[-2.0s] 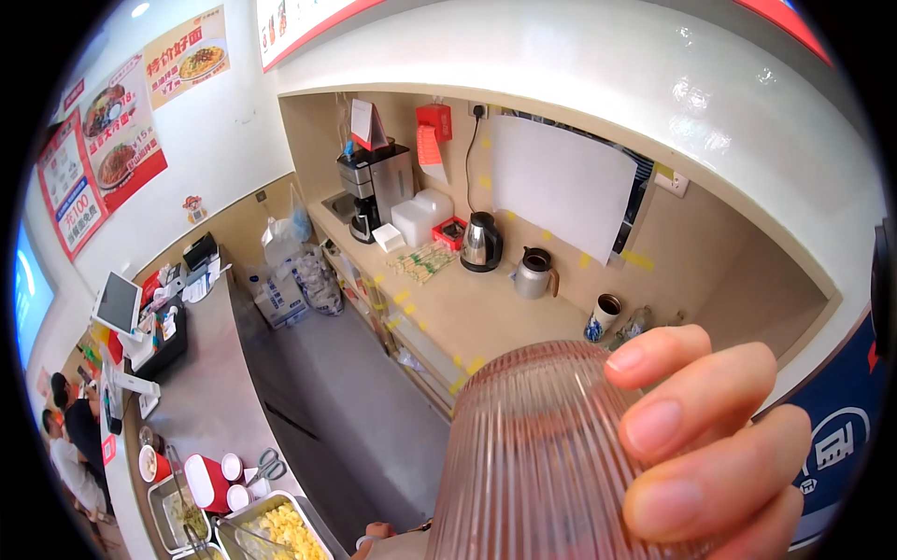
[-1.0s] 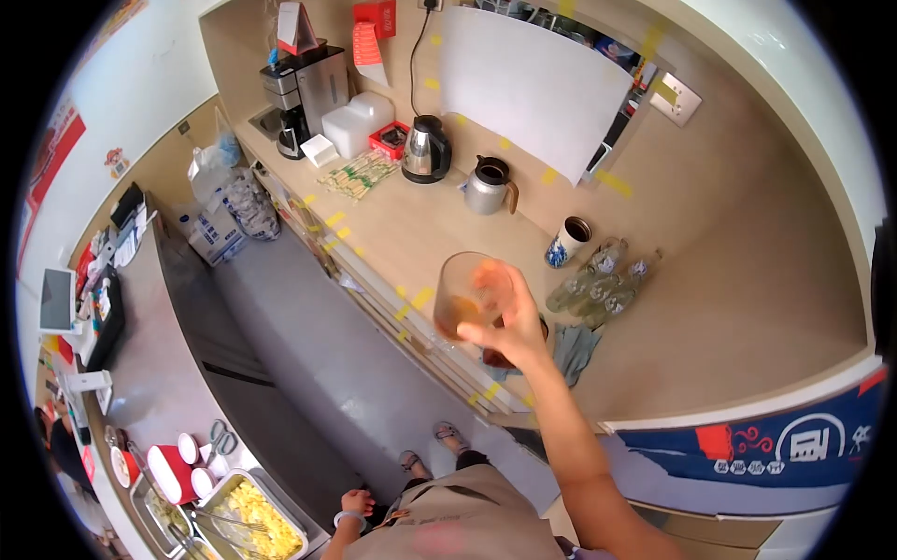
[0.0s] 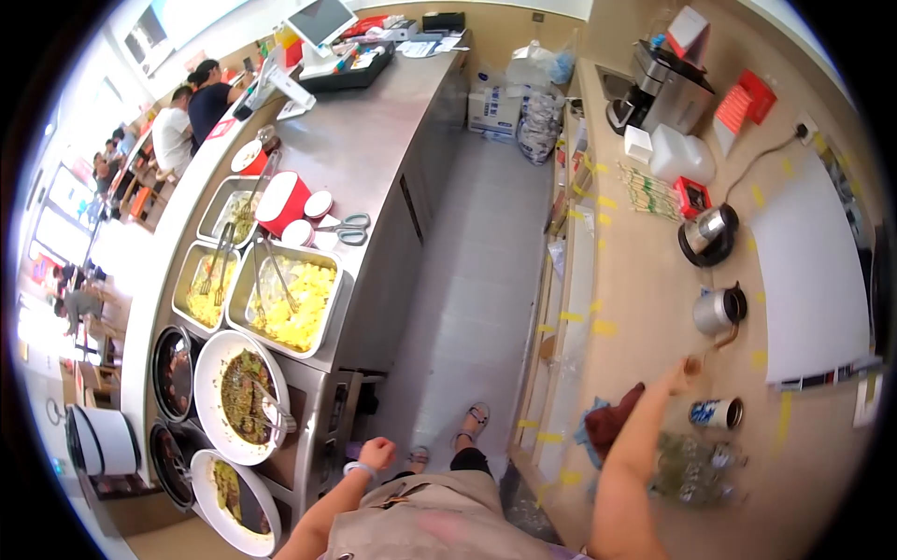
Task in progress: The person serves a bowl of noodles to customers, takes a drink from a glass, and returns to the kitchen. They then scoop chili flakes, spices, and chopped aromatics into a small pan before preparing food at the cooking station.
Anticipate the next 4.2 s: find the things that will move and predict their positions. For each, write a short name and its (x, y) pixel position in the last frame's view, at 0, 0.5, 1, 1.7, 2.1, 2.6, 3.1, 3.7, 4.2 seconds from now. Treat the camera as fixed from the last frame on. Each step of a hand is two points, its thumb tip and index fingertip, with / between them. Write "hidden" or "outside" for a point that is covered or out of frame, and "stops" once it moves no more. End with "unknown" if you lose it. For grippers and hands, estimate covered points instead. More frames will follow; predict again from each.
left hand: (392, 444)/(394, 447) (465, 559)/outside outside outside (771, 539)/(775, 531) (774, 478)/(773, 474) (765, 455)/(759, 452) (754, 420)/(750, 419) (713, 384)/(710, 383)
right hand: (669, 348)/(679, 364) outside unknown

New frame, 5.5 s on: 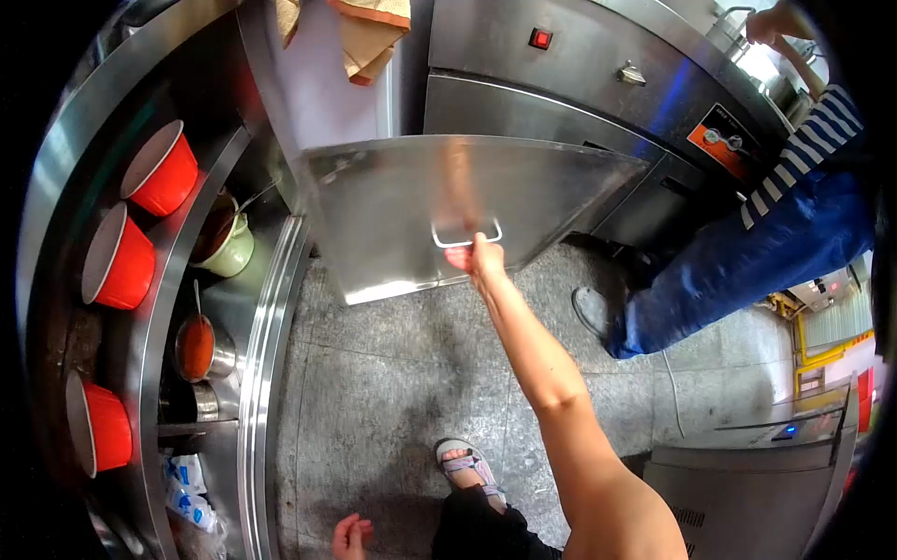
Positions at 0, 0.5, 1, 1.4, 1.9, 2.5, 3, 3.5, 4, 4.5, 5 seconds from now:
steel cabinet door panel with handle: (462, 210) (491, 191) (510, 178) (498, 196) (474, 216) stops
small steel pan with teal handle: (126, 551) (126, 551) (126, 551) (126, 551) (126, 551) outside outside (298, 518) (292, 491) (300, 502) (300, 519)
pair of long black chopsticks: hidden hidden hidden hidden hidden hidden outside (275, 497) (300, 548) outside outside

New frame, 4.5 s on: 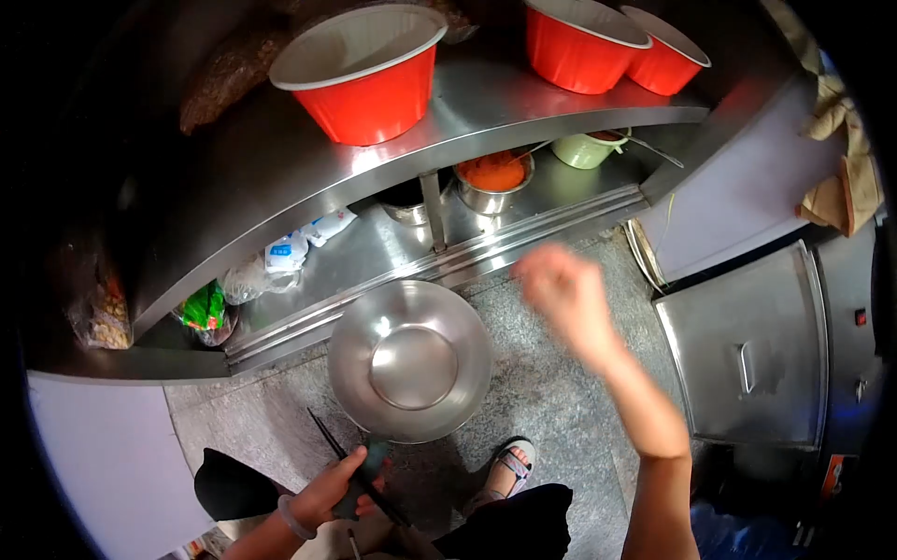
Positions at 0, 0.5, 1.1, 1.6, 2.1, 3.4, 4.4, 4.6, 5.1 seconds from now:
small steel pan with teal handle: (411, 361) (388, 371) (416, 360) (442, 341) (463, 328) (530, 268) (533, 268) (536, 272) (531, 265)
pair of long black chopsticks: (357, 469) (331, 452) (357, 444) (379, 429) (396, 418) (483, 366) (483, 367) (482, 371) (471, 363)
long steel ladle: (638, 143) (638, 143) (638, 143) (638, 143) (620, 155) (655, 153) (625, 265) (620, 263) (636, 239)
left hand: (365, 441)/(389, 462) (350, 461)/(368, 490) (381, 461)/(392, 488) (395, 434)/(411, 453) (411, 413)/(423, 432) (488, 338)/(495, 363) (490, 334)/(500, 360) (491, 338)/(496, 366) (482, 335)/(491, 363)
right hand: (507, 329)/(497, 317) (598, 148)/(593, 153) (599, 151)/(589, 158) (610, 166)/(594, 187) (655, 159)/(645, 150) (719, 168)/(702, 161) (680, 271)/(665, 265) (661, 285)/(653, 273) (705, 266)/(691, 254)

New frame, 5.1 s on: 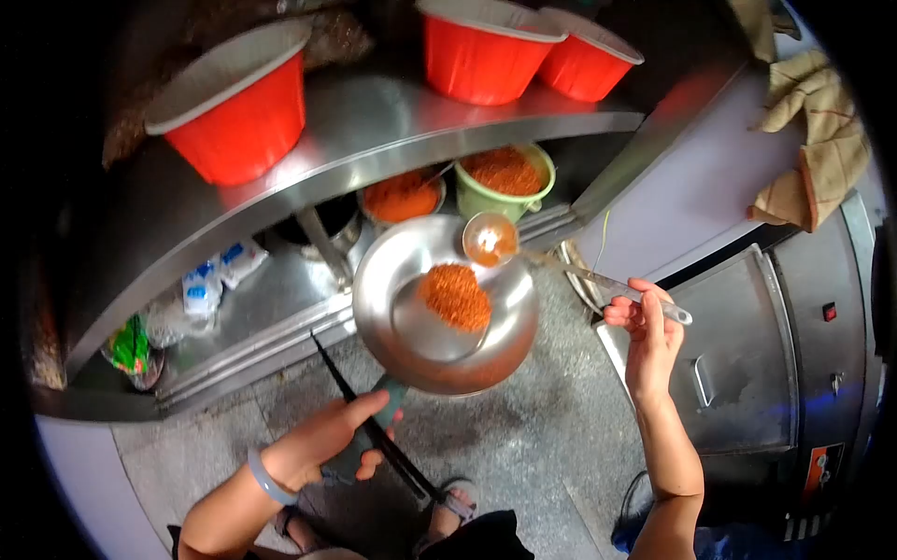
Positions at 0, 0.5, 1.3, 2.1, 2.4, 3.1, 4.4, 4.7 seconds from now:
small steel pan with teal handle: (446, 304) (446, 307) (444, 299) (438, 312) (442, 317) (436, 313) (406, 336) (406, 343)
pair of long black chopsticks: (370, 420) (371, 429) (373, 421) (374, 429) (377, 435) (373, 434) (328, 463) (322, 467)
long steel ladle: (568, 267) (576, 174) (589, 181) (546, 297) (525, 296) (516, 321) (557, 157) (557, 157)
left hand: (381, 389)/(397, 417) (378, 394)/(394, 421) (381, 388)/(394, 416) (381, 393)/(395, 422) (385, 396)/(395, 425) (380, 395)/(393, 425) (341, 437)/(363, 454) (342, 449)/(362, 466)
right hand: (647, 294)/(630, 281) (594, 185)/(585, 180) (660, 195)/(641, 190) (624, 301)/(607, 294) (594, 302)/(579, 290) (574, 366)/(567, 357) (545, 167)/(544, 164) (544, 153)/(541, 166)

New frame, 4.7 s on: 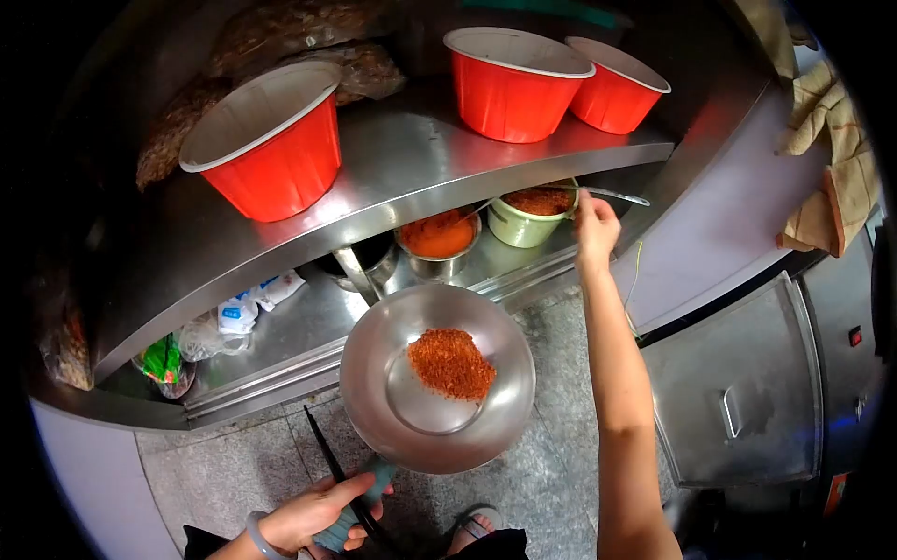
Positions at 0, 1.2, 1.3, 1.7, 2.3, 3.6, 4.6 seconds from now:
small steel pan with teal handle: (437, 378) (423, 386) (422, 387) (417, 391) (417, 394) (419, 393) hidden
light green tub of chili flakes: (531, 213) (514, 220) stops
small long-handled steel spoon: (474, 211) (497, 203) (496, 204) (483, 212) (462, 225) (482, 233) (495, 231)
right hand: (576, 187)/(573, 200) (533, 181)/(519, 186) (531, 179)/(516, 187) (525, 191)/(512, 203) (511, 194)/(500, 208) (531, 206)/(515, 216) (558, 214)/(542, 222)

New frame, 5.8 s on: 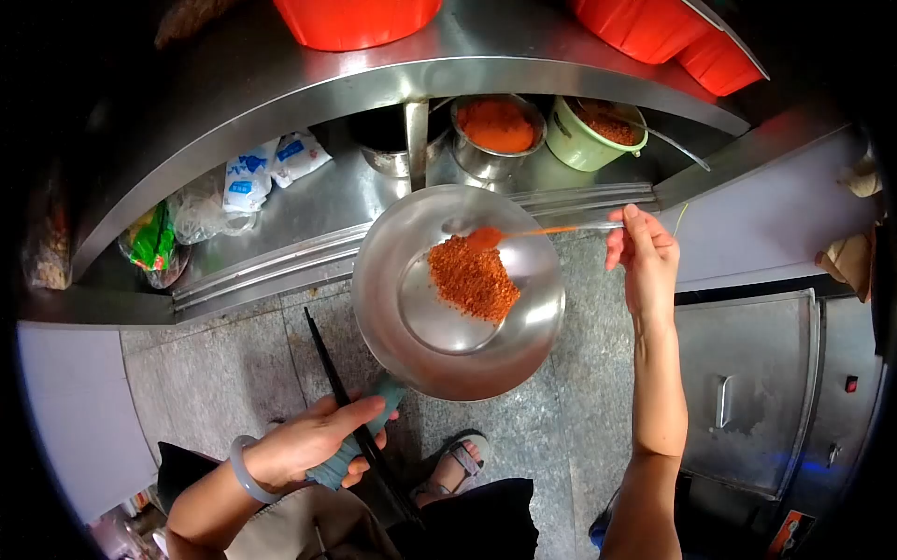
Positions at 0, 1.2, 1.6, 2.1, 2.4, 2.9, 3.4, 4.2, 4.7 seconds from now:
pair of long black chopsticks: (356, 420) (351, 428) (349, 428) (346, 426) (347, 427) (347, 432) (345, 429) (328, 385) (332, 421)
small long-handled steel spoon: (549, 230) (564, 260) (572, 146) (553, 133) (576, 137) (562, 249) (582, 186) (622, 107) hidden
red paper bowl of mixed spices: (638, 28) (638, 28) (638, 28) (638, 28) (638, 28) (638, 28) (638, 28) (638, 28) (646, 236)
left hand: (379, 397)/(390, 418) (371, 401)/(384, 420) (371, 410)/(384, 426) (370, 410)/(383, 426) (364, 402)/(383, 421) (364, 402)/(383, 419) (366, 409)/(381, 424) (353, 409)/(375, 424) (356, 413)/(371, 427)
right hand: (639, 203)/(616, 210) (645, 261)/(631, 256) (647, 165)/(627, 159) (612, 130)/(593, 134) (657, 156)/(637, 153) (652, 239)/(629, 241) (666, 204)/(643, 198) (722, 50)/(735, 47) (695, 349)/(739, 312)

